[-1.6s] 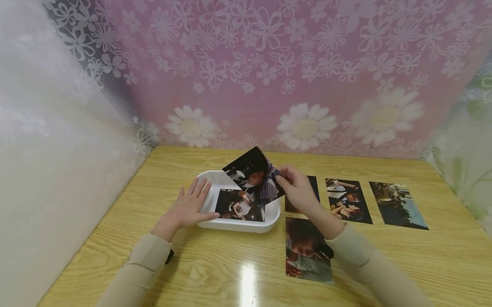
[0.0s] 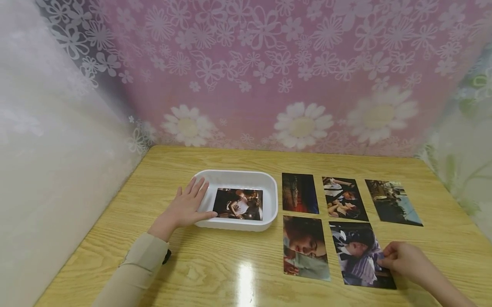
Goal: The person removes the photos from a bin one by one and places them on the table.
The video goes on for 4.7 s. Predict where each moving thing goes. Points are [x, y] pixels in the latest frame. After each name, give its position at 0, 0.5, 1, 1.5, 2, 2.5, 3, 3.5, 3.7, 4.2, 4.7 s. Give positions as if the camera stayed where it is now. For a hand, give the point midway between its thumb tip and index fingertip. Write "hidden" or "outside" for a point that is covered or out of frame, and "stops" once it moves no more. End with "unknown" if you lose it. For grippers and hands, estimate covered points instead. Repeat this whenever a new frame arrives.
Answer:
dark photo of a person in a white top: [238, 204] [238, 204] [238, 204] [238, 204] [238, 204] [237, 204] [237, 205] [237, 206] [236, 206] [235, 206] [243, 195]

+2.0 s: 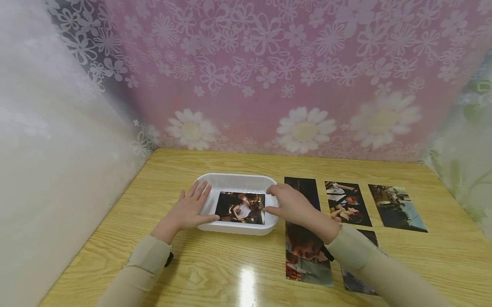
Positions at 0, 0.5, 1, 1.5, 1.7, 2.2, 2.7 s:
dark photo of a person in a white top: [240, 207] [240, 208] [239, 208] [239, 210] [238, 209] [237, 210] [246, 198]
right hand: [271, 202] [251, 212] [252, 209] [256, 209] [255, 209] [252, 204] [265, 191]

